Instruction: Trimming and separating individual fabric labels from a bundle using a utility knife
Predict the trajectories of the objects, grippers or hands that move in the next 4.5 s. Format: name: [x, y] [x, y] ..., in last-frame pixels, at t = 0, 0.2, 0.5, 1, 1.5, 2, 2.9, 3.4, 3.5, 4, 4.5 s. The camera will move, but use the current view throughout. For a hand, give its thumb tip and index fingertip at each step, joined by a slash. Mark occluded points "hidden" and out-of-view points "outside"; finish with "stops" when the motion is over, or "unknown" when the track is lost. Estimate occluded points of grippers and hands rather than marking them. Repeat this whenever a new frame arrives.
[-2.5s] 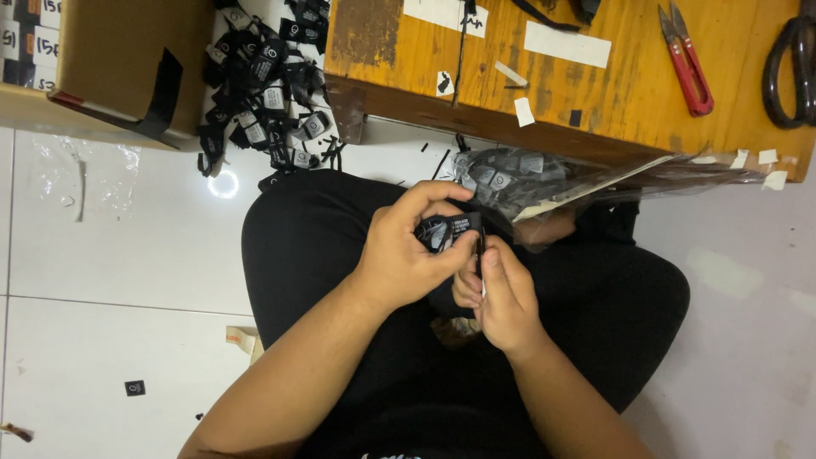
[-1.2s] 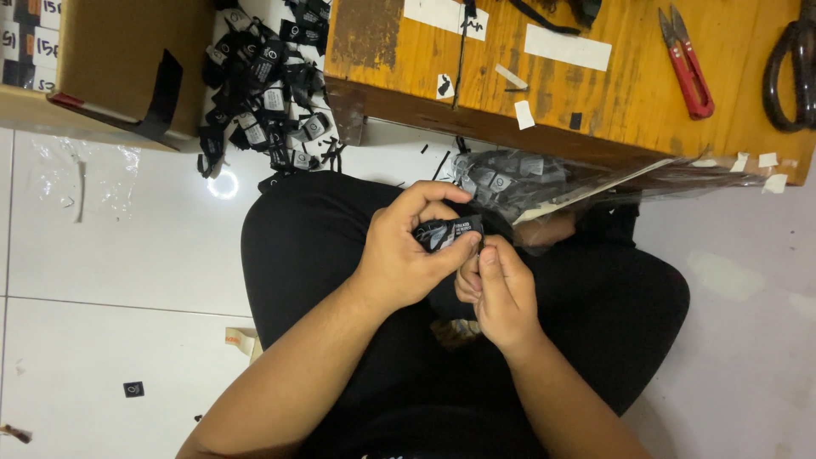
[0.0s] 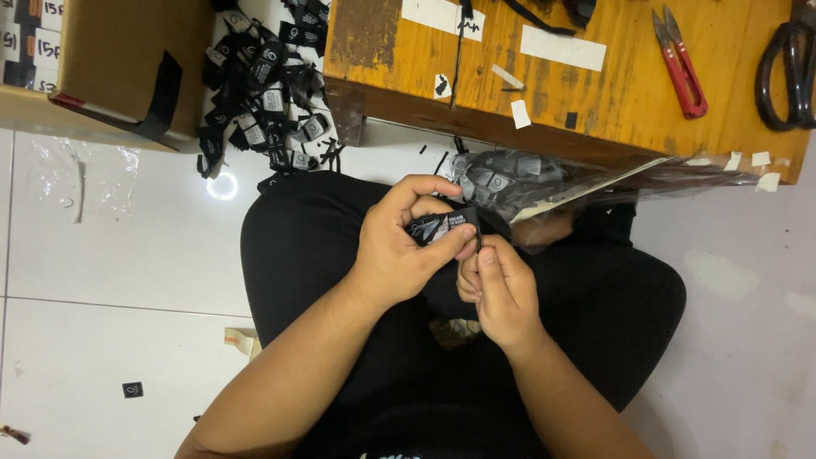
black fabric label: [446, 226] [446, 226] [448, 227] [446, 228] [450, 229] [452, 234] [455, 242] stops
slim utility knife: [478, 242] [480, 242] [480, 244] [481, 249] [483, 252] [484, 255] stops
left hand: [473, 233]/[466, 195] [474, 234]/[467, 197] [474, 236]/[467, 196] [466, 233]/[464, 202] [468, 234]/[465, 204] [469, 239]/[471, 210] stops

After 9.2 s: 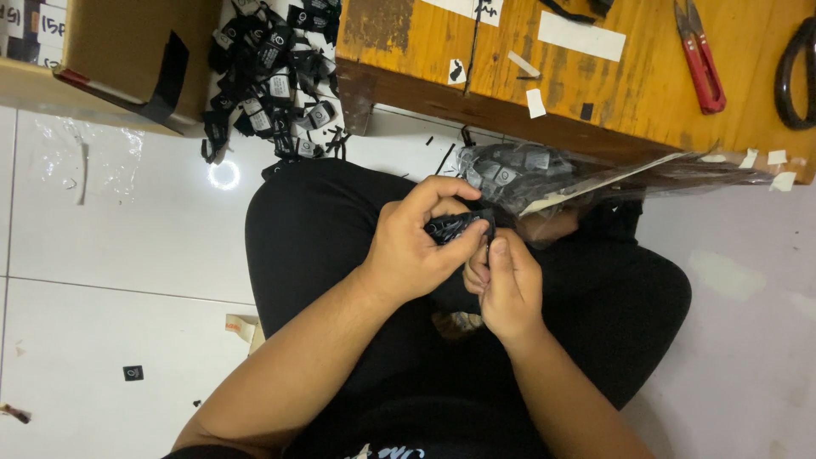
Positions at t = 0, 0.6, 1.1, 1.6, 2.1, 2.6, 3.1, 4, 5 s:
black fabric label: [459, 226] [459, 225] [461, 229] [462, 230] [463, 233] [465, 233] [458, 227] [451, 274] [524, 322]
slim utility knife: [488, 247] [490, 248] [491, 251] [492, 251] [491, 249] [493, 247] [499, 255] [485, 285] [542, 343]
left hand: [477, 223]/[475, 198] [479, 223]/[474, 198] [480, 228]/[478, 203] [481, 230]/[478, 203] [481, 232]/[481, 205] [482, 237]/[482, 204] [479, 228]/[476, 200] [453, 282]/[458, 248] [437, 375]/[446, 347]
right hand: [504, 238]/[472, 256] [504, 238]/[472, 259] [505, 237]/[473, 258] [507, 238]/[480, 266] [505, 238]/[480, 265] [507, 235]/[480, 263] [512, 241]/[479, 251] [440, 307]/[461, 264] [516, 325]/[526, 312]

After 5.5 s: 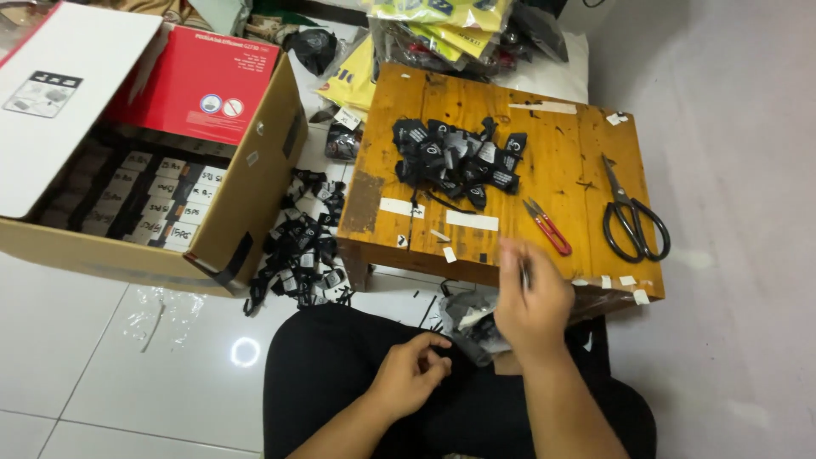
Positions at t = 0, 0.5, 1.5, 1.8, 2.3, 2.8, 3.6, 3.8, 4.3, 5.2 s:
slim utility knife: [525, 272] [472, 176] [504, 278] [514, 312] [516, 308] [517, 300] [527, 292] [533, 290] [522, 292] [519, 297]
black fabric label: hidden [456, 176] [461, 289] [475, 295] [470, 291] [476, 283] [477, 285] [479, 283] [476, 279] [466, 275]
left hand: [445, 365]/[448, 349] [448, 361]/[453, 352] [448, 283]/[448, 271] [463, 290]/[463, 275] [462, 282]/[457, 257] [470, 298]/[472, 284] [471, 295]/[474, 293] [469, 293]/[473, 288] [463, 284]/[468, 278] [449, 268]/[454, 266]
right hand: [507, 254]/[506, 243] [446, 176]/[460, 175] [467, 329]/[486, 308] [470, 310]/[486, 286] [478, 300]/[486, 290] [485, 292]/[491, 288] [498, 289]/[500, 286] [505, 284]/[508, 284] [497, 285]/[491, 282] [495, 288]/[490, 289]

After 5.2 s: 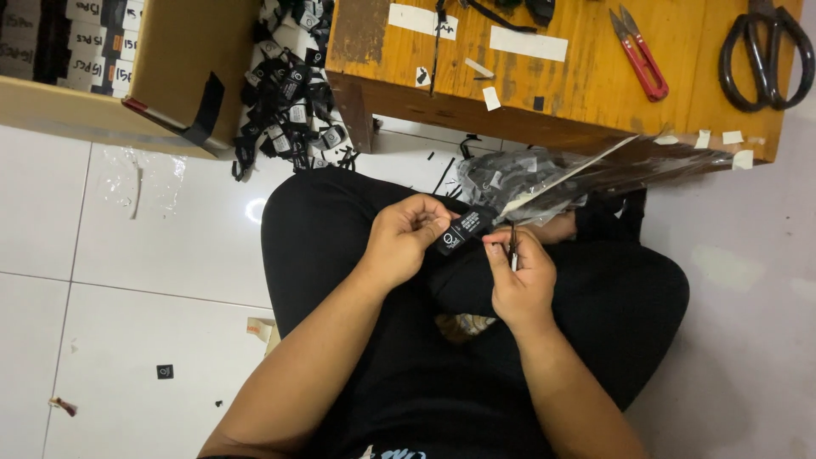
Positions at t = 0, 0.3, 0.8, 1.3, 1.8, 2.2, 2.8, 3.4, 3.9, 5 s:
slim utility knife: [513, 247] [517, 245] [514, 252] [512, 246] [501, 252] [504, 238] [480, 245] stops
black fabric label: [462, 229] [465, 231] [468, 233] [470, 232] [462, 242] [459, 239] [459, 246] stops
left hand: [445, 223]/[450, 221] [447, 226]/[452, 223] [465, 251]/[467, 235] [468, 251]/[465, 241] [464, 258]/[467, 251] [462, 251]/[472, 234] [457, 244]/[474, 230] [458, 252]/[484, 233] stops
right hand: [489, 240]/[485, 242] [492, 239]/[488, 236] [487, 240]/[484, 237] [484, 238]/[483, 232] [474, 238]/[474, 231] [504, 244]/[488, 234] [488, 258]/[479, 250] [486, 256]/[475, 252] stops

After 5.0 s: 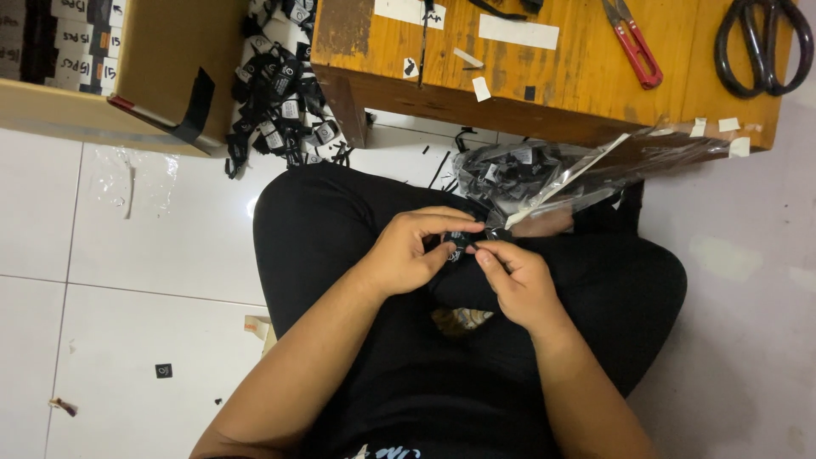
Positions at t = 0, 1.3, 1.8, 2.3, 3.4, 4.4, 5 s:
slim utility knife: [474, 246] [477, 244] [497, 258] [508, 252] [481, 256] stops
black fabric label: [455, 244] [458, 243] [468, 237] [480, 226] [472, 227] stops
left hand: [452, 247]/[477, 230] [452, 248]/[478, 223] [454, 242]/[474, 206] [468, 248]/[467, 218] [455, 237]/[464, 222] stops
right hand: [479, 253]/[468, 248] [487, 252]/[470, 249] [469, 256]/[474, 252] [480, 248]/[484, 246] [494, 252]/[471, 266] stops

